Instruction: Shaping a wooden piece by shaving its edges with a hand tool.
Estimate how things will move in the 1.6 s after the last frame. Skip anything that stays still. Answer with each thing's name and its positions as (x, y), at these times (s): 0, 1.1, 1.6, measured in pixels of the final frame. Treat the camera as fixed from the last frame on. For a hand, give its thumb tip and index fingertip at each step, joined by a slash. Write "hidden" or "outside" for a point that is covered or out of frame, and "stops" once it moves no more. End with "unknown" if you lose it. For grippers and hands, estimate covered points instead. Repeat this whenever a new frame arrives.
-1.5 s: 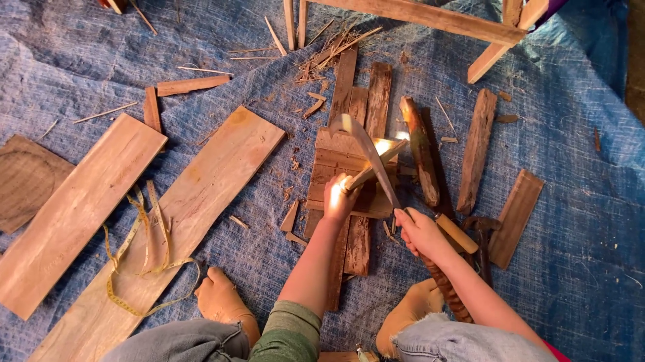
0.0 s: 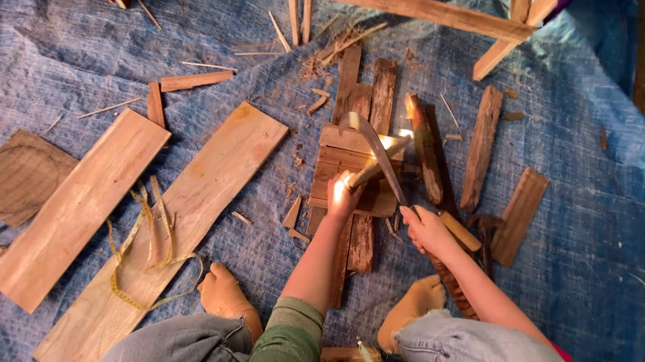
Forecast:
shaped wooden piece: (379, 161) (342, 148) (337, 147)
curved machete with wooden handle: (405, 209) (421, 216) (422, 213)
left hand: (363, 188)/(355, 188) (339, 168)/(334, 168) (334, 170)/(329, 169)
right hand: (405, 211)/(408, 228) (418, 222)/(414, 231) (419, 218)/(413, 227)

